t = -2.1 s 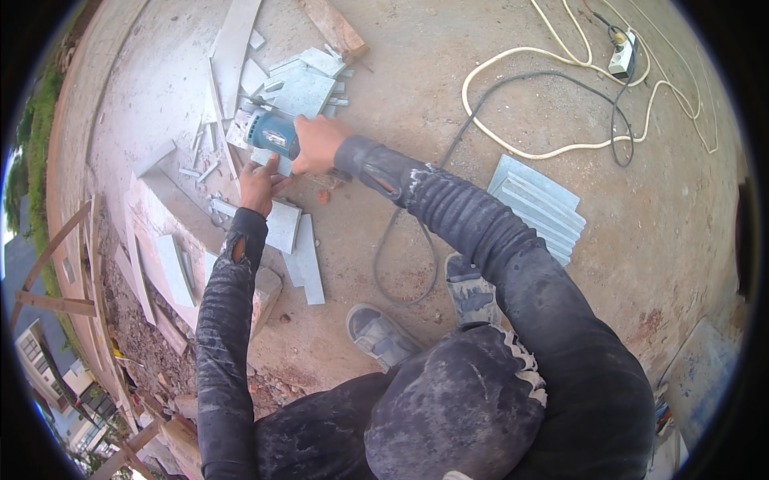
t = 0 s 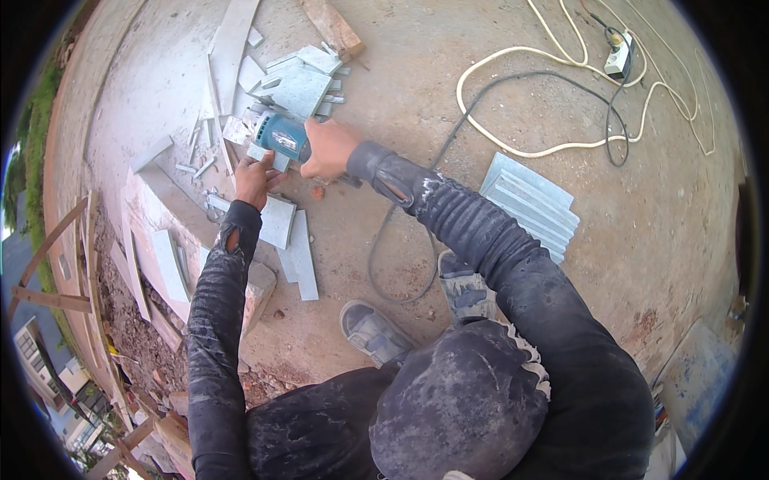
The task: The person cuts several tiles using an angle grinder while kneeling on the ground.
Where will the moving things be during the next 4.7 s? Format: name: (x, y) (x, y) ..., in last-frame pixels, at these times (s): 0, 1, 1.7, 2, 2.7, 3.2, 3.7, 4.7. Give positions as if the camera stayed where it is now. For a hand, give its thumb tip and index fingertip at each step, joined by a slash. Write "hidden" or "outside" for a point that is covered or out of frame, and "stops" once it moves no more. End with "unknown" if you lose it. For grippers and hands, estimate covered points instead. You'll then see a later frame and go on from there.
teal angle grinder: (282, 136) (281, 135) (284, 136) (291, 139) (299, 143) (305, 146) (312, 151) (296, 141)
right hand: (310, 170)/(318, 135) (308, 168)/(316, 134) (312, 172)/(320, 136) (320, 170)/(328, 140) (327, 176)/(335, 144) (333, 180)/(341, 146) (342, 185)/(349, 149) (327, 172)/(334, 140)

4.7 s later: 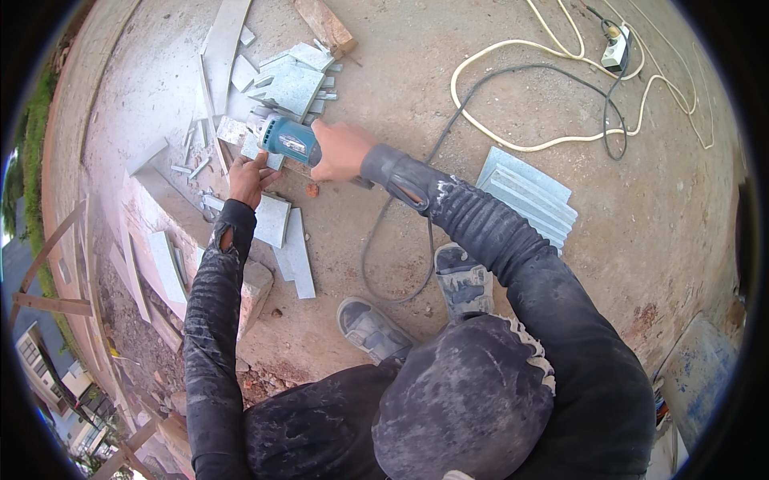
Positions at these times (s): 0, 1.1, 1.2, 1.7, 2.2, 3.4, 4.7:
teal angle grinder: (290, 139) (264, 127) (263, 127) (265, 126) (270, 129) (280, 132) (292, 139)
right hand: (321, 169)/(328, 137) (289, 158)/(299, 124) (289, 159)/(299, 125) (293, 161)/(303, 128) (300, 164)/(309, 129) (310, 166)/(319, 134) (321, 171)/(332, 140)

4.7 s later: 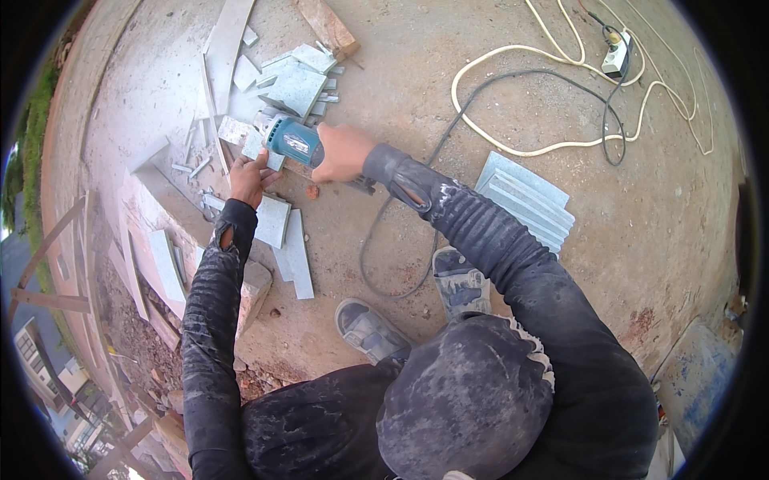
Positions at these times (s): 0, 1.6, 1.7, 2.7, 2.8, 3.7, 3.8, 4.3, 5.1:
teal angle grinder: (293, 140) (302, 144) (302, 145) (257, 139) (255, 140) (262, 139) (263, 142) (268, 143) (282, 149)
left hand: (264, 146)/(261, 156) (264, 148)/(261, 156) (264, 148)/(261, 156) (263, 162)/(262, 155) stops
right hand: (322, 173)/(332, 142) (330, 179)/(341, 149) (330, 179)/(340, 149) (281, 172)/(290, 135) (281, 173)/(291, 136) (288, 170)/(298, 135) (288, 171)/(298, 136) (299, 172)/(309, 140) (314, 186)/(322, 149)

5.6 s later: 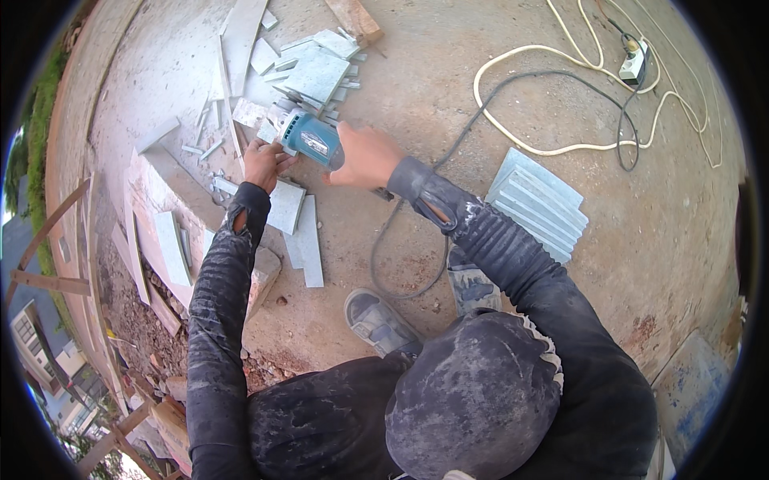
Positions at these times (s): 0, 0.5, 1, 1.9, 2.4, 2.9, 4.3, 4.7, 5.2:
teal angle grinder: (312, 138) (325, 144) (330, 144) (317, 137) (307, 132) (296, 126) (273, 116) (276, 118) (281, 119)
right hand: (330, 176)/(349, 138) (351, 180)/(361, 143) (360, 180)/(368, 146) (341, 178)/(356, 140) (340, 175)/(345, 136) (328, 161)/(335, 128) (300, 152)/(311, 123) (300, 153)/(313, 122) (306, 155)/(318, 123)

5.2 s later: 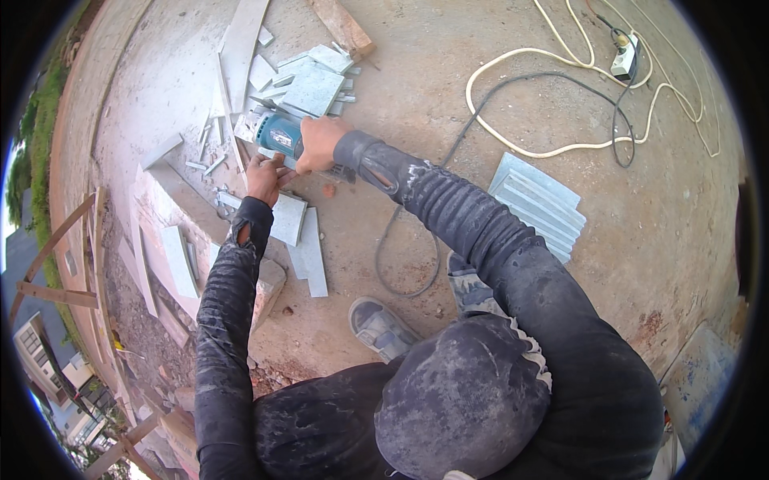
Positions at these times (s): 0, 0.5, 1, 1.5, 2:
teal angle grinder: (280, 134) (283, 137) (287, 138) (293, 140) (296, 142)
right hand: (306, 169)/(317, 137) (311, 172)/(320, 141) (314, 173)/(324, 141) (319, 174)/(330, 140) (325, 176)/(335, 145)

